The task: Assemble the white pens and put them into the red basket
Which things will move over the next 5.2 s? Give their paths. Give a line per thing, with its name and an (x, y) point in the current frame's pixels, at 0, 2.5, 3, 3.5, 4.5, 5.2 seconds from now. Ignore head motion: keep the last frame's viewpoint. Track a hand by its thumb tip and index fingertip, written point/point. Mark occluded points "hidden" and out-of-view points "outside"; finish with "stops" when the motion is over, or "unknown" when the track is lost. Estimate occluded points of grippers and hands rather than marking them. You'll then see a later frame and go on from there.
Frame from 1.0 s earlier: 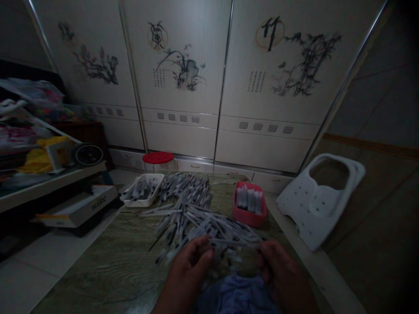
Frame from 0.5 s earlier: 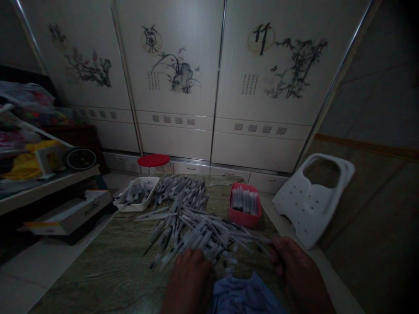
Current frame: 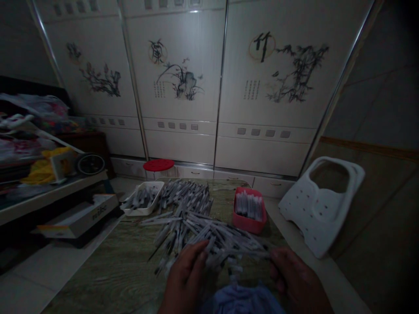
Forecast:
white pen: (244, 252) (211, 273) (224, 253) (247, 201) hidden hidden
left hand: (205, 255)/(208, 245) (199, 251)/(200, 247) (180, 239)/(180, 234) (157, 234)/(162, 234) (184, 253)/(187, 249) (195, 265)/(196, 267)

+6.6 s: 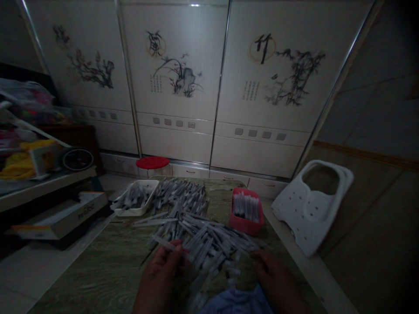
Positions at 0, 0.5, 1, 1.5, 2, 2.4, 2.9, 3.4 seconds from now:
white pen: (172, 248) (174, 250) (172, 251) (170, 251) (163, 250) (155, 247) (154, 248) hidden
left hand: (183, 244)/(182, 244) (185, 246)/(184, 248) (182, 248)/(182, 250) (180, 249)/(181, 250) (171, 245)/(174, 247) (167, 244)/(171, 247) (165, 243)/(169, 246) (181, 249)/(185, 259)
right hand: (255, 263)/(249, 259) (241, 264)/(231, 253) (238, 265)/(237, 271) (238, 271)/(232, 269) (230, 266)/(224, 264) (226, 274)/(224, 273) (231, 270)/(230, 270) (237, 252)/(233, 252)

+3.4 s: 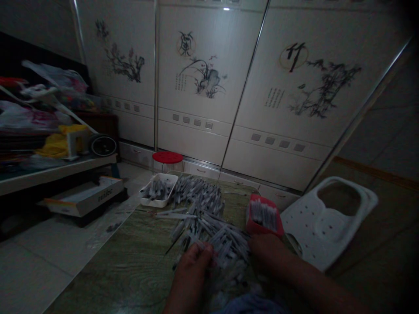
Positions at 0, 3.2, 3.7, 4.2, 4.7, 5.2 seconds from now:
right hand: (260, 256)/(255, 256) (271, 282)/(267, 284) (266, 285)/(261, 287) unknown

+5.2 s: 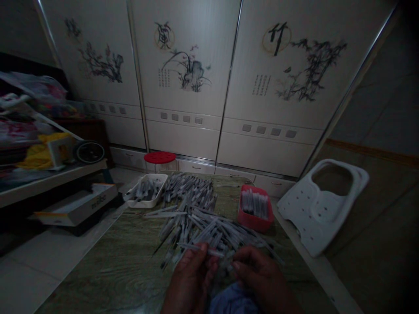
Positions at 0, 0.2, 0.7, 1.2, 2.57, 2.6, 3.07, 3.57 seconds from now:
white pen: (202, 249) (205, 252) (209, 252) (207, 252) (208, 253) (208, 252) (210, 255) (212, 255)
left hand: (208, 248)/(206, 248) (212, 248)/(208, 249) (216, 249)/(212, 251) (215, 248)/(212, 252) (217, 249)/(213, 254) (217, 249)/(213, 254) (220, 252)/(216, 254) (220, 251)/(216, 252)
right hand: (235, 264)/(236, 266) (235, 263)/(236, 266) (234, 261)/(235, 265) (233, 263)/(233, 269) (233, 263)/(232, 267) (233, 263)/(232, 267) (236, 257)/(237, 280) (237, 261)/(237, 278)

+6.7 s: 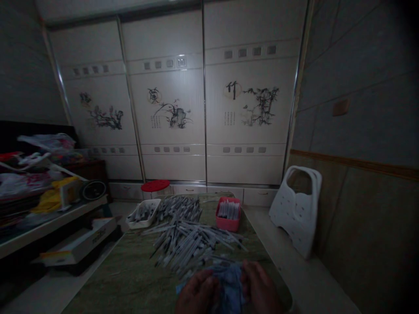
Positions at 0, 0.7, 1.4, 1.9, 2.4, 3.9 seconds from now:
white pen: (229, 269) (250, 254) (258, 250) (242, 272) (236, 276) (218, 284)
left hand: (211, 277)/(211, 275) (218, 259)/(218, 262) (231, 246)/(228, 247) (216, 277)/(216, 278) (216, 276)/(216, 278) (213, 272)/(212, 273)
right hand: (249, 262)/(246, 273) (272, 260)/(268, 267) (278, 256)/(273, 263) (266, 268)/(266, 282) (260, 269)/(259, 282) (226, 291)/(221, 292)

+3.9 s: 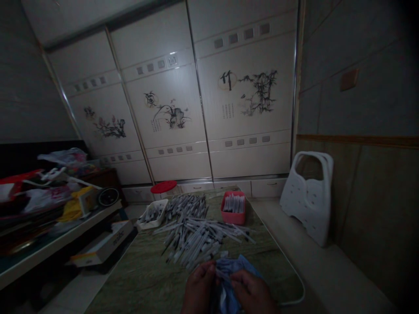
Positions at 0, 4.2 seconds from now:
left hand: (217, 265)/(218, 265) (200, 255)/(203, 252)
right hand: (232, 282)/(227, 283) (249, 251)/(243, 254)

